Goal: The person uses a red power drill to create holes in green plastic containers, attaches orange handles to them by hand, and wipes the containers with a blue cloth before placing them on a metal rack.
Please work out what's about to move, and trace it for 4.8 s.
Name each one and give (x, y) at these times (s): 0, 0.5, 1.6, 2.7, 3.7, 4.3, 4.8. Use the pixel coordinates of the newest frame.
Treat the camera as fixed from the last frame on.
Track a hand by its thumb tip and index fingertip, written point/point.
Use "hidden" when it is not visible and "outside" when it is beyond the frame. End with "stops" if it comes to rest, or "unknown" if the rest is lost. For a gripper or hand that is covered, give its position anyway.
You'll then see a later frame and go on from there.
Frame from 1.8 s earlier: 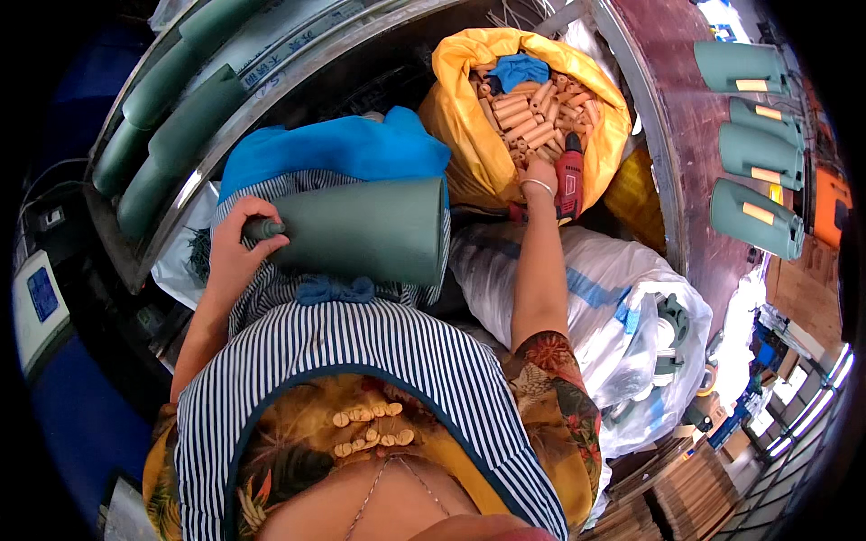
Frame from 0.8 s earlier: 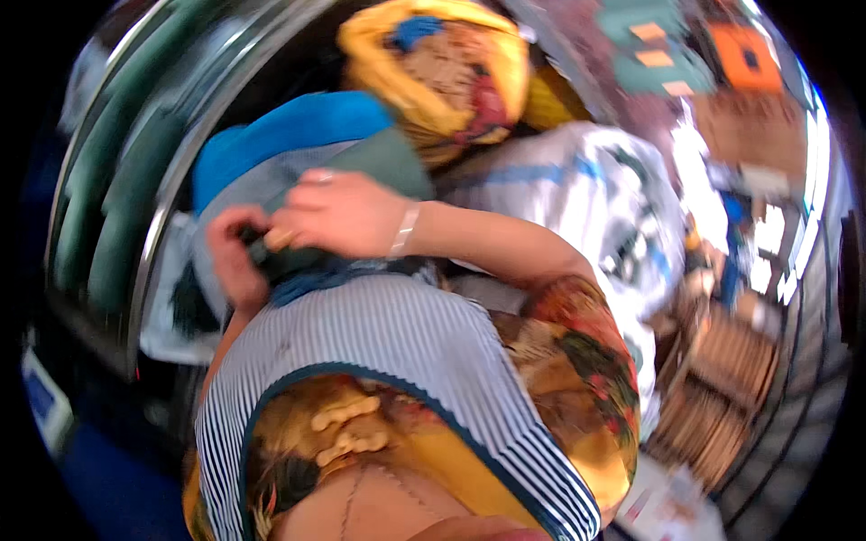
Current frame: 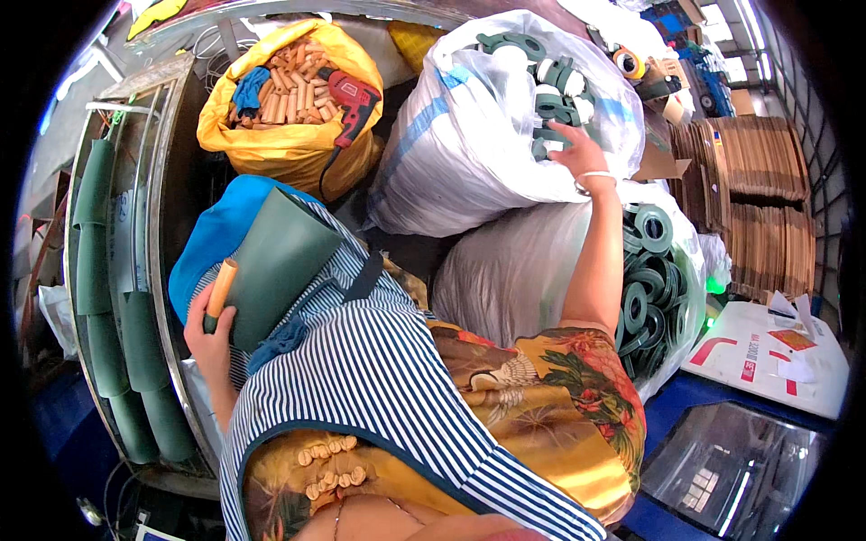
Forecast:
green plastic container: (277, 264) (182, 232) (170, 252) (130, 237) (222, 253) (194, 289) (210, 334)
orange handle: (222, 287) (180, 292) (177, 306) (155, 318) (177, 288) (141, 306) (169, 357)
green and white lid: (552, 141) (561, 113) (213, 226) hidden hidden hidden hidden
green plastic base ring: hidden hidden hidden hidden (651, 270) (401, 154) (284, 242)
left hand: (224, 306)/(209, 290) (187, 284)/(197, 275) (176, 287)/(192, 279) (181, 290)/(179, 287) (188, 311)/(173, 292) (148, 344)/(137, 334) (182, 393)/(166, 387)
right hand: (550, 147)/(552, 130) (550, 148)/(543, 131) (231, 198)/(208, 160) (222, 181)/(219, 195) (643, 261)/(644, 254) (405, 135)/(409, 103) (310, 271)/(284, 248)

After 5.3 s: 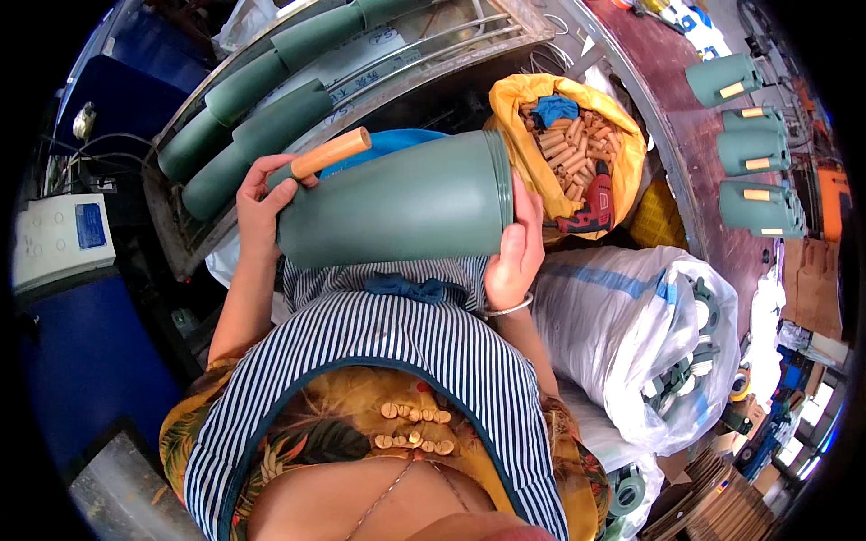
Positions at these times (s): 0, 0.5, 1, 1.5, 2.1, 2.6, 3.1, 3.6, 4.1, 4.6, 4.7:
green plastic container: (392, 200) (394, 227) (412, 200) (392, 209) (398, 197) (465, 109) (741, 217) (751, 167) stops
green plastic container: hidden hidden hidden hidden hidden hidden hidden hidden (255, 335) (273, 337) (272, 341)
orange handle: (332, 153) (376, 138) (389, 181) (349, 142) (384, 156) (636, 204) (732, 246) hidden hidden hidden hidden
green plastic base ring: (503, 187) (515, 229) (513, 182) (499, 195) (494, 184) hidden hidden hidden hidden hidden hidden
left hand: (295, 181)/(295, 158) (328, 143)/(338, 143) (342, 208)/(331, 177) (310, 158)/(317, 150) (337, 176)/(335, 152) (495, 193)/(535, 187) (355, 184)/(361, 155) (343, 188)/(345, 155) (275, 364)/(274, 370) (265, 358)/(267, 372) (269, 362)/(270, 377)
right hand: (510, 219)/(512, 172) (501, 315)/(510, 240) (531, 171)/(508, 146) (508, 218)/(504, 166) (505, 180)/(473, 171) (508, 207)/(500, 200) (742, 237)/(734, 234) (724, 154)/(727, 163) (653, 96)/(656, 77) (613, 73)/(599, 51) (567, 68)/(549, 47)

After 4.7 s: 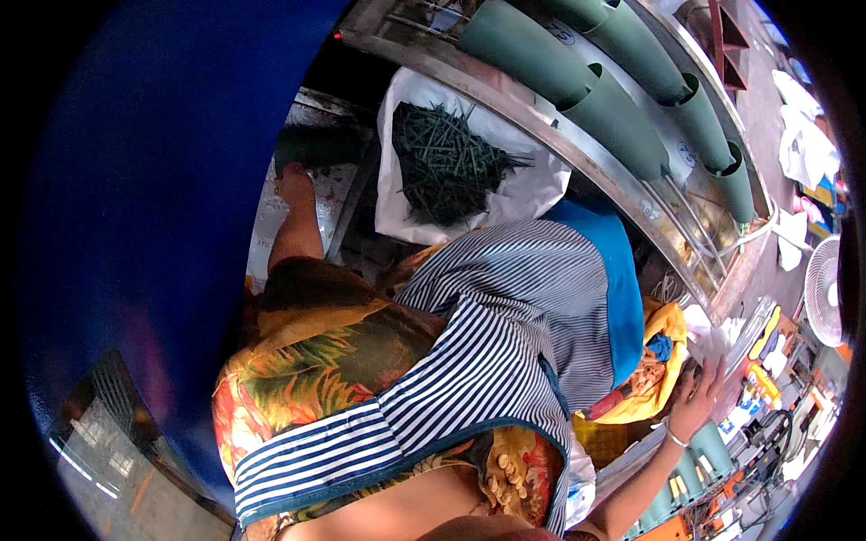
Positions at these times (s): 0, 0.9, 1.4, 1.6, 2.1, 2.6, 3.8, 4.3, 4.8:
green plastic container: (321, 146) (339, 151) (479, 176) (472, 173) (637, 215) (686, 200) (691, 223) stops
green plastic container: (616, 123) (616, 123) (616, 123) (616, 123) (616, 123) (616, 123) (624, 140) (624, 151) (595, 130)
left hand: (297, 156)/(280, 164) (272, 176)/(286, 164) (429, 152)/(453, 155) (425, 147)/(448, 153) (600, 151)/(599, 137) (678, 153)/(669, 138) (644, 119)/(676, 107) (625, 144)/(659, 131) (652, 123)/(640, 92)
right hand: (695, 375)/(709, 359) (491, 248)/(496, 201) (477, 223)/(495, 184) (472, 235)/(479, 188) (665, 291)/(687, 297) (584, 345)/(598, 345) (589, 341)/(600, 342) (647, 335)/(653, 340) (662, 380)/(666, 369)

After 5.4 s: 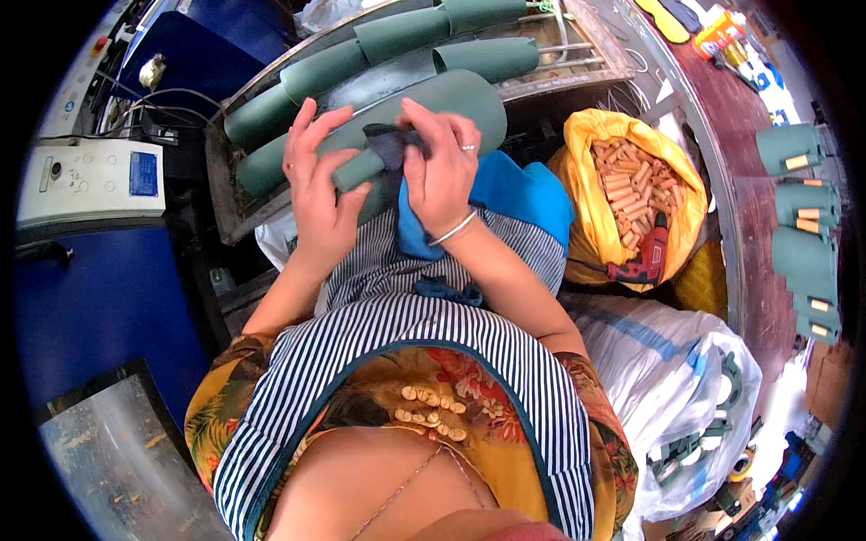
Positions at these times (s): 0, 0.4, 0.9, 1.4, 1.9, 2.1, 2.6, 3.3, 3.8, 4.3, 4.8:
green plastic container: (413, 133) (422, 131) (461, 188) (529, 194) (490, 218) (489, 220) (487, 232) (477, 237) (478, 234) (484, 235) (477, 239)
blue cloth: (406, 189) (509, 125) (568, 230) (560, 273) (621, 167) stops
red power drill: (649, 257) (649, 257) (649, 257) (649, 257) (652, 260) (652, 262) (641, 282) (557, 268) (557, 260) (541, 274) (520, 278)
left hand: (372, 175)/(357, 157) (355, 150)/(355, 135) (374, 169)/(394, 173) (440, 232)/(448, 222) (429, 204)/(430, 176) (424, 205)/(429, 180) (431, 216)/(433, 200) (440, 233)/(432, 213) (443, 237)/(435, 218) (438, 243)/(435, 224) (439, 242)/(433, 225)
right hand: (393, 154)/(395, 114) (549, 94)/(517, 74) (512, 158)/(486, 128) (578, 203)/(559, 196) (645, 268)/(640, 282) (645, 272)/(634, 270) (642, 328)/(626, 302) (618, 311)/(587, 303) (620, 302)/(587, 297) (602, 298)/(568, 308) (572, 318)/(556, 318)

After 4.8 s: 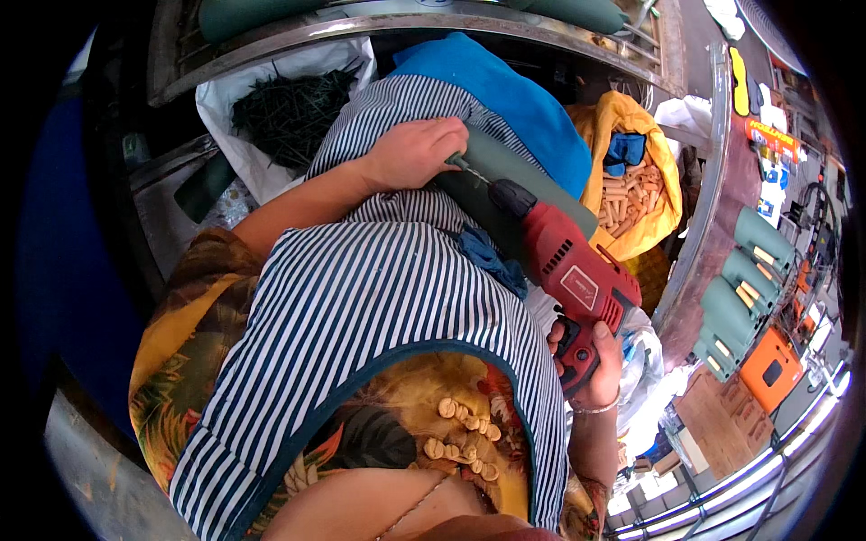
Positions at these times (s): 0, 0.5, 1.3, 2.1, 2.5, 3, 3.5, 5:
green plastic container: (514, 189) (516, 194) (519, 189) (513, 202) (513, 200) (517, 203) (538, 218) (529, 156)
orange handle: hidden hidden hidden hidden hidden hidden (588, 220) (511, 94)
red power drill: (574, 270) (573, 274) (565, 261) (655, 294) (610, 235) stops
left hand: (456, 168)/(459, 148) (462, 170)/(465, 150) (461, 169)/(464, 150) (456, 162)/(459, 142) (467, 134)/(456, 137) (461, 153)/(471, 121) (500, 198)/(507, 166) (499, 110)/(494, 106)
right hand: (605, 323)/(573, 302) (606, 326)/(571, 309) (591, 309)/(567, 292) (646, 339)/(629, 311) (605, 247)/(596, 235) (591, 194)/(591, 189) (609, 241)/(616, 224) (627, 361)/(640, 363)

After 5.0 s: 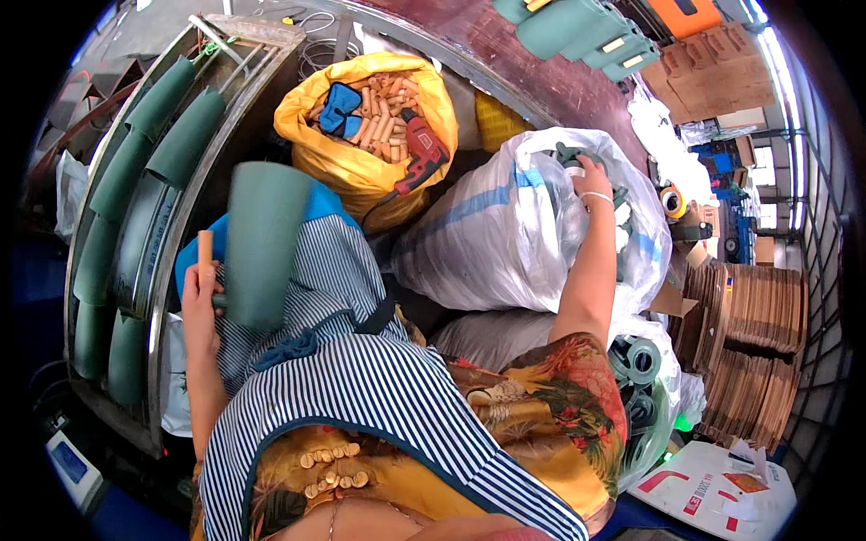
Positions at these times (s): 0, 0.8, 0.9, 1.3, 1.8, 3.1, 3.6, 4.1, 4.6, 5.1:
green plastic container: (264, 246) (211, 223) (209, 224) (211, 223) (248, 220) (259, 261) (194, 299) (198, 286) (205, 325) (204, 280)
orange handle: (206, 254) (205, 275) (204, 275) (210, 273) (236, 268) (200, 265) (150, 316) (159, 283) (174, 256) (224, 315)
green and white lid: (575, 160) (257, 209) (254, 210) (255, 214) (308, 224) hidden hidden hidden hidden hidden
green plastic base ring: hidden hidden hidden hidden hidden (642, 281) (301, 237) (243, 214) (242, 273) (284, 215)
left hand: (212, 270)/(216, 267) (210, 254)/(231, 246) (208, 255)/(230, 246) (217, 254)/(235, 243) (250, 255)/(267, 247) (196, 292)/(187, 276) (154, 344)/(140, 332) (155, 317)/(146, 299) (150, 270)/(169, 274) (183, 324)/(170, 306)
right hand: (569, 172)/(580, 156) (277, 241)/(265, 204) (282, 231)/(254, 200) (289, 227)/(232, 187) (299, 263)/(304, 184) (644, 279)/(663, 269) (310, 267)/(296, 241) (253, 237)/(246, 192) (283, 360)/(241, 316) (282, 186)/(257, 199)

